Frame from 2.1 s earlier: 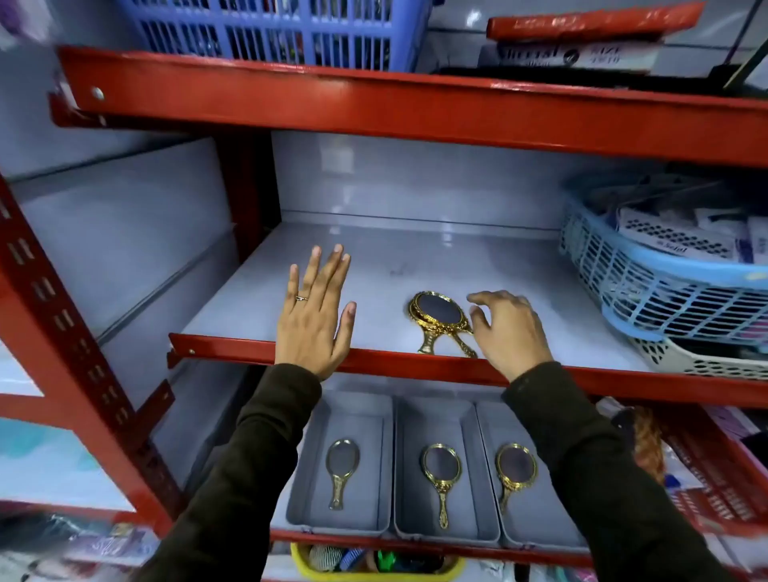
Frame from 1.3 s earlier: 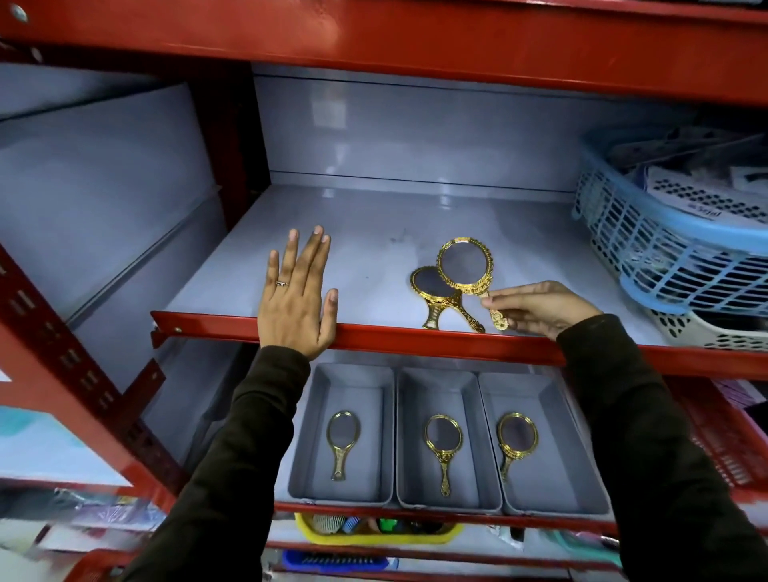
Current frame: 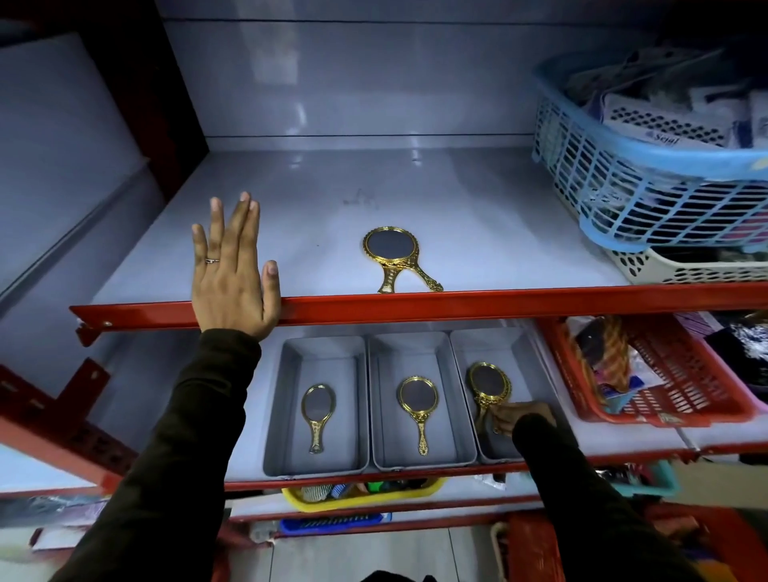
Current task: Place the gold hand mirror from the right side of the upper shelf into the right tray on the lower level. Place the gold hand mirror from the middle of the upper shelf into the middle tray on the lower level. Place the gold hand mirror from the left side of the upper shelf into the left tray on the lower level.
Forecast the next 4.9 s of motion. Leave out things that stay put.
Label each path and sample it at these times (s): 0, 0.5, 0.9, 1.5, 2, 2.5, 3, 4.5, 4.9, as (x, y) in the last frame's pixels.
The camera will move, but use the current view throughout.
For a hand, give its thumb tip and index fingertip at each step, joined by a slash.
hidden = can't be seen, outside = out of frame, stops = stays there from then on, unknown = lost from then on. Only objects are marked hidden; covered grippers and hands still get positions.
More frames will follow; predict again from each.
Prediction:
round gold hand mirror: (396, 252) (396, 252) (394, 250) (403, 325) (415, 393) (421, 401) stops
small gold hand mirror: (390, 268) (390, 268) (390, 268) (390, 268) (390, 268) (390, 268) (390, 256) (325, 408) (325, 408)
left hand: (265, 255)/(240, 199) (262, 255)/(239, 200) (263, 256)/(239, 202) (262, 258)/(238, 204) (263, 256)/(241, 203) (263, 255)/(241, 202) (261, 257)/(240, 203) (264, 259)/(244, 205) (291, 306)/(273, 257)
right hand: (498, 415)/(502, 417) (432, 366)/(427, 356) (412, 275)/(425, 267) (424, 376)/(417, 369) (418, 418)/(421, 418) (389, 415)/(393, 414) (385, 277)/(407, 257) (335, 420)/(329, 427) (399, 391)/(394, 395)

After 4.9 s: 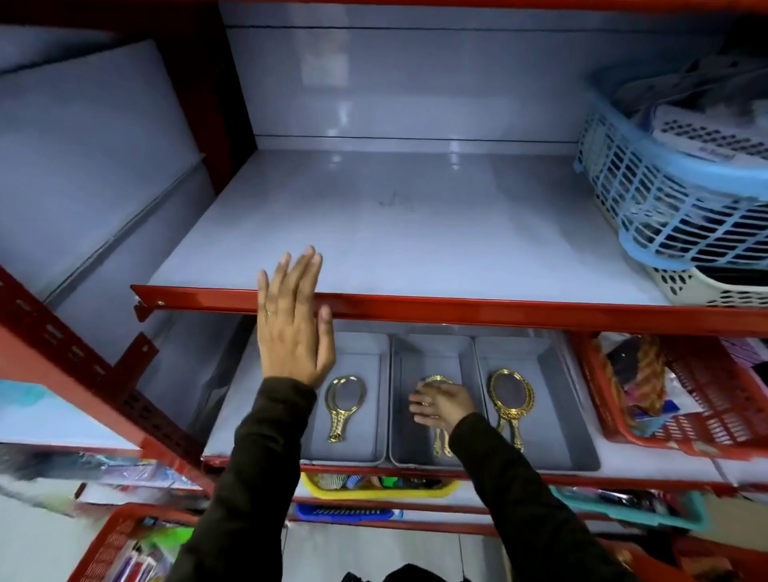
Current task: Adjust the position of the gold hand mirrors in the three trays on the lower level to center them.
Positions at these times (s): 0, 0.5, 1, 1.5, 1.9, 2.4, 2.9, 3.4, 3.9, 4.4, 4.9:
left hand: (321, 299)/(308, 251) (483, 371)/(474, 348) (504, 379)/(506, 398) (504, 385)/(510, 399) (510, 387)/(509, 406) (509, 388)/(513, 405) (436, 361)/(443, 370) (413, 378)/(425, 401) (410, 376)/(426, 399) (331, 357)/(353, 367) (304, 366)/(323, 386)
right hand: (417, 390)/(412, 393) (533, 390)/(523, 395) (542, 400)/(522, 415) (541, 397)/(522, 417) (542, 402)/(522, 424) (547, 403)/(537, 430) (491, 364)/(471, 380) (455, 382)/(449, 404) (455, 381)/(448, 399) (418, 356)/(399, 368) (358, 363)/(361, 383)

